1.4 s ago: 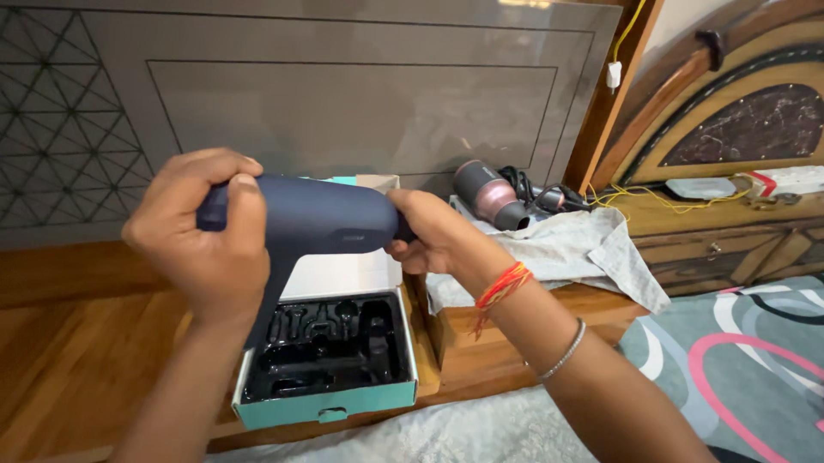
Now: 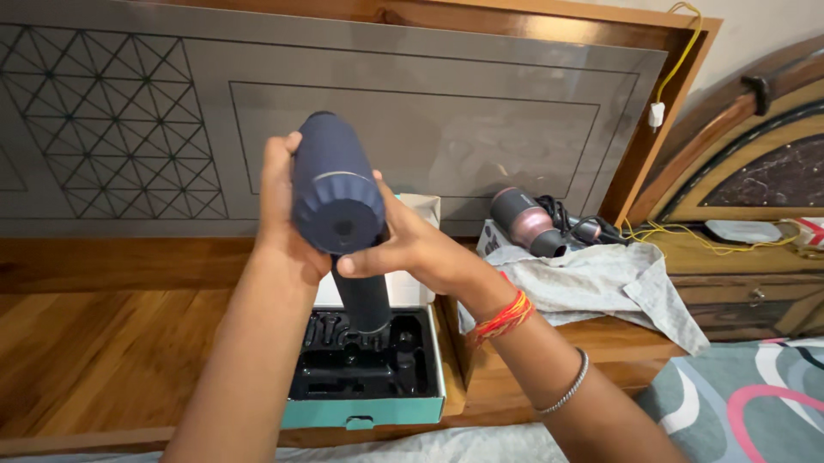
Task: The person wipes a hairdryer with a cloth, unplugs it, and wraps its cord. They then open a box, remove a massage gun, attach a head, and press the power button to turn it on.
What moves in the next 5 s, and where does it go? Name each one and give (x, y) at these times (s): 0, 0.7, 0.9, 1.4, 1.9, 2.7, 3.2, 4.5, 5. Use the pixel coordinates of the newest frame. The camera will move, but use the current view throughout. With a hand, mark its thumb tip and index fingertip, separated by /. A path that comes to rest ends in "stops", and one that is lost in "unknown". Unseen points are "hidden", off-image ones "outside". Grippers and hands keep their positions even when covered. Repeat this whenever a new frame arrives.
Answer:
navy blue massage gun: (342, 212) (340, 205) (334, 194) (364, 180) (356, 223) (336, 230) (344, 229) (333, 212) (346, 246)
left hand: (293, 127)/(348, 145) (264, 140)/(315, 141) (248, 139)/(305, 132) (181, 160)/(244, 127) (201, 174)/(219, 158) (156, 187)/(199, 149) (138, 200)/(174, 148) (138, 217)/(166, 163) (142, 218)/(168, 166)
right hand: (351, 267)/(353, 175) (374, 178)/(335, 178) (320, 221)/(339, 142) (372, 206)/(352, 188) (377, 256)/(346, 229) (353, 258)/(326, 212) (354, 252)/(332, 210) (327, 235)/(321, 203) (364, 252)/(335, 237)

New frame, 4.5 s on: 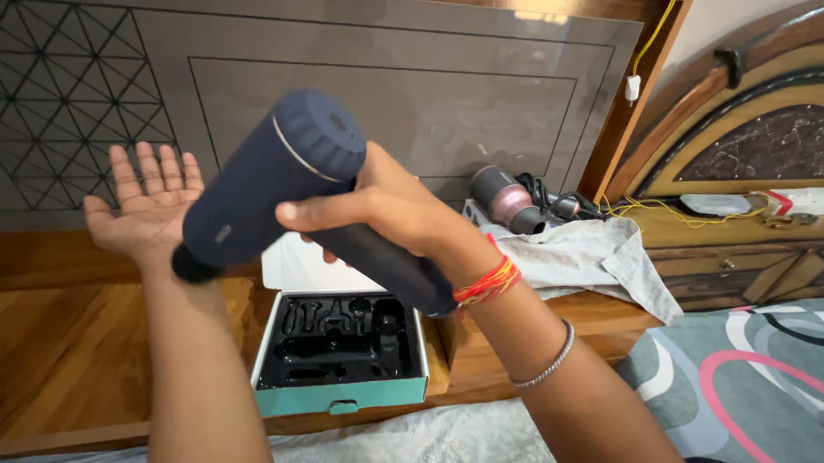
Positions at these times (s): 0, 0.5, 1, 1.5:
navy blue massage gun: (294, 193) (309, 230) (309, 178) (327, 152)
left hand: (88, 207)/(117, 147) (92, 208)/(119, 151) (114, 172)/(160, 117) (141, 133)/(221, 96)
right hand: (286, 219)/(282, 185) (327, 236)/(299, 221) (298, 193)/(295, 181) (305, 154)/(303, 154)

